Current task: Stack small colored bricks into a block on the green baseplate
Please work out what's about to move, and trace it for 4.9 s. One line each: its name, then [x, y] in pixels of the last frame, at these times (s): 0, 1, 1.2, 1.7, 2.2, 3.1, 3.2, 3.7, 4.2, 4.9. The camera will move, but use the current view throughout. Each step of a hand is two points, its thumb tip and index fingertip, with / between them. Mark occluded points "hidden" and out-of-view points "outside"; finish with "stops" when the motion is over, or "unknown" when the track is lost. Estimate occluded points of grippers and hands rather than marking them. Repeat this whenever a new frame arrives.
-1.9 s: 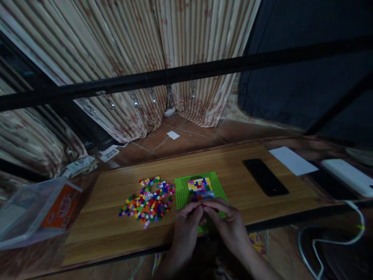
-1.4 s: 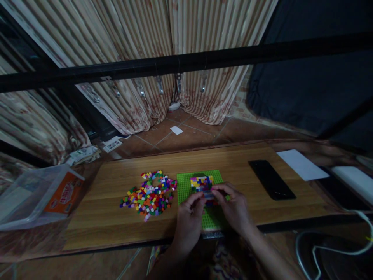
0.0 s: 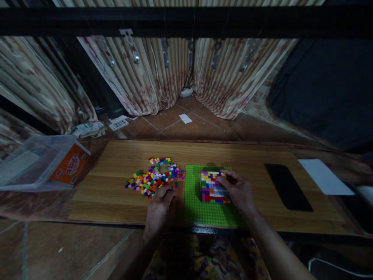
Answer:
small red brick: hidden [222, 198] [224, 199] [224, 192] [222, 180] hidden hidden hidden hidden hidden
small dark brick: hidden hidden hidden hidden hidden hidden hidden hidden [175, 185] [223, 178]
left hand: [174, 195]/[178, 196] [219, 202]/[224, 197] [221, 201]/[228, 195] [220, 193]/[220, 186] [185, 187]/[186, 183] [162, 200]/[163, 190] [166, 199]/[166, 188] [172, 198]/[174, 188] [172, 192]/[175, 186] [173, 191]/[175, 186]
right hand: [217, 177]/[219, 172] [228, 204]/[220, 197] [229, 204]/[221, 198] [229, 194]/[223, 190] [222, 181]/[221, 180] [221, 182]/[225, 180] [221, 182]/[224, 180] [189, 191]/[185, 193] [179, 187]/[176, 190] [227, 180]/[222, 178]

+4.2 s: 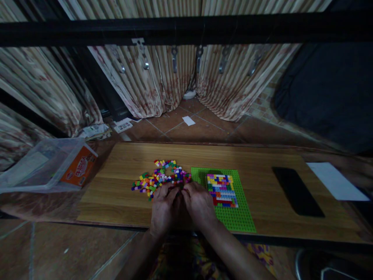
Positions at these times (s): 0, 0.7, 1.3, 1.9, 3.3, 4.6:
small dark brick: [181, 187] [230, 181] [231, 182] hidden hidden hidden
right hand: [185, 190]/[182, 192] [234, 184]/[228, 181] [233, 182]/[233, 180] [229, 180]/[231, 178] [234, 189]/[231, 186] [230, 181]/[228, 176]

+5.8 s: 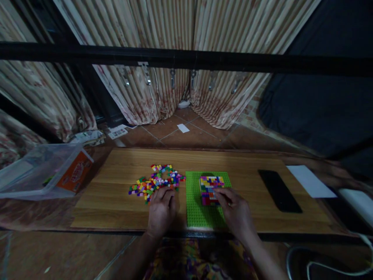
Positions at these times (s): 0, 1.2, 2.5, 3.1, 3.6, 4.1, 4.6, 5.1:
small pink brick: [183, 178] [183, 178] [181, 183] [222, 184] [220, 183] [223, 182] hidden hidden
left hand: [173, 197]/[175, 195] [173, 196]/[176, 195] [174, 197]/[176, 196] [173, 196]/[176, 195] [192, 198]/[194, 192] [219, 195]/[221, 187] stops
right hand: [217, 194]/[213, 193] [223, 183]/[224, 178] [186, 184]/[182, 186] [227, 186]/[222, 188] [226, 186]/[222, 184] [230, 188]/[225, 185] [227, 191]/[220, 183] [226, 190]/[219, 184]

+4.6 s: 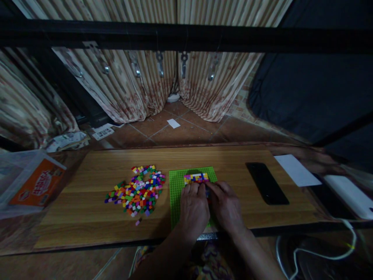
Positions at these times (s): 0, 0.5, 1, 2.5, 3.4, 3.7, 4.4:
right hand: [212, 190]/[205, 182] [210, 190]/[203, 183] [214, 188]/[213, 183] [211, 182]/[208, 183] [210, 182]/[206, 186] [209, 183]/[206, 186] [211, 184]/[204, 185]

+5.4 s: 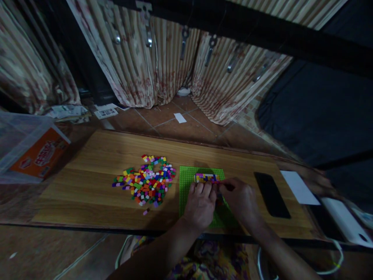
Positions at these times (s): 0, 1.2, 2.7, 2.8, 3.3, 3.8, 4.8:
left hand: [214, 197]/[216, 185] [212, 196]/[216, 185] [211, 195]/[219, 183] [212, 196]/[219, 183] [215, 196]/[218, 184] [181, 220]/[188, 208] [190, 206]/[190, 204]
right hand: [223, 185]/[219, 184] [221, 183]/[220, 183] [226, 182]/[217, 184] [222, 183]/[216, 184] [226, 187]/[222, 187] [179, 183]/[172, 180] [191, 210]/[187, 205]

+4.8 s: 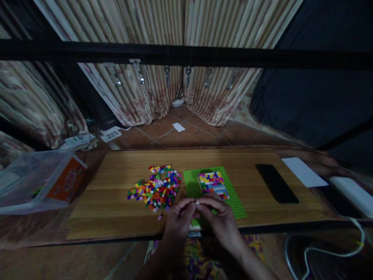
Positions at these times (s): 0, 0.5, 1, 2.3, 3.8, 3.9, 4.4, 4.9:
small white brick: [197, 202] [222, 202] [214, 182] hidden hidden hidden hidden hidden
left hand: [198, 204]/[198, 203] [224, 203]/[222, 205] [211, 191]/[215, 183] [208, 193]/[211, 184] [173, 179]/[173, 178] [171, 179]/[172, 178] [172, 180]/[175, 179] [212, 184]/[215, 183]
right hand: [199, 207]/[195, 204] [225, 207]/[219, 205] [222, 182]/[216, 179] [217, 180]/[217, 174] [226, 188]/[224, 187] [227, 189]/[225, 187] [230, 189]/[228, 188] [231, 185]/[227, 183]

